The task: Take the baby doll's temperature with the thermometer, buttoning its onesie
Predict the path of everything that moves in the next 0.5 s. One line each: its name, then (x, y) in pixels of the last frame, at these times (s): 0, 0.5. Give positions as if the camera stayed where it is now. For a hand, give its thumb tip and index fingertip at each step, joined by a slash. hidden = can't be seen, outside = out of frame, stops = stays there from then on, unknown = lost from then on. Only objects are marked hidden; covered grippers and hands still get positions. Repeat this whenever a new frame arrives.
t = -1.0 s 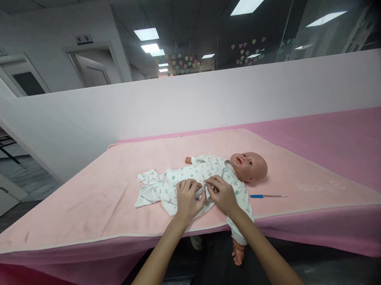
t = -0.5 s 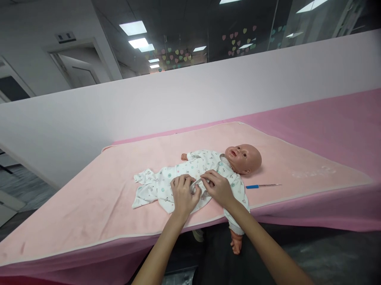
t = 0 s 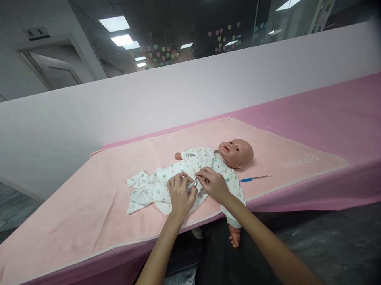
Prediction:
left hand: (191, 187)/(192, 183) (179, 188)/(182, 187)

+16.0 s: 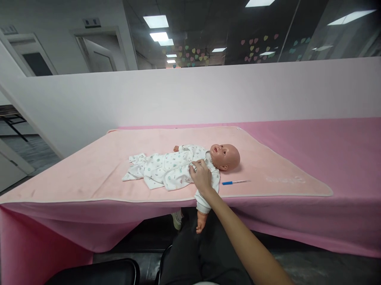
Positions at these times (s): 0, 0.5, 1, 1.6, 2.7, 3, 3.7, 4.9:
thermometer with blue end: (235, 182) (235, 182) (235, 182) (235, 182) (232, 183) (234, 178) hidden (195, 149)
right hand: (192, 166)/(191, 164) (193, 165)/(191, 164) (195, 164)/(191, 163) (194, 165)/(192, 164) (248, 181)/(242, 179) (248, 178)/(244, 176) (196, 146)/(194, 143) (199, 149)/(195, 147)

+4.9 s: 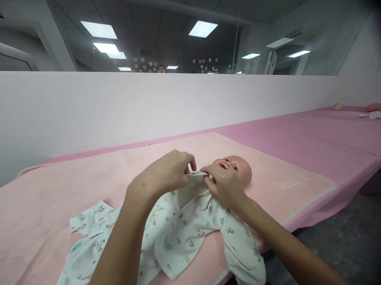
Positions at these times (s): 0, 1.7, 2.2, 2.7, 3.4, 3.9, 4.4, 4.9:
white patterned baby onesie: (179, 226) (178, 208) (178, 217) (169, 194) (180, 213) stops
right hand: (208, 174)/(200, 172) (232, 198)/(217, 198) (234, 202)/(221, 202) (234, 204)/(219, 200) (238, 150)/(230, 152) (222, 156)/(218, 161) (231, 152)/(222, 160) (234, 148)/(227, 153)

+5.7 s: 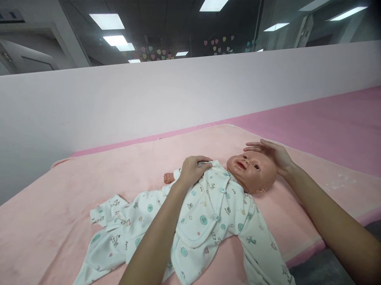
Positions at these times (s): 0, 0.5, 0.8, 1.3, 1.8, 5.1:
left hand: (211, 165)/(213, 163) (212, 166)/(210, 164) (211, 163)/(209, 162) (195, 161)/(191, 173) (194, 164)/(189, 173) (192, 151)/(193, 150)
right hand: (260, 141)/(249, 145) (252, 147)/(246, 151) (252, 147)/(245, 149) (257, 145)/(248, 149) (254, 148)/(246, 153) (216, 158)/(217, 161)

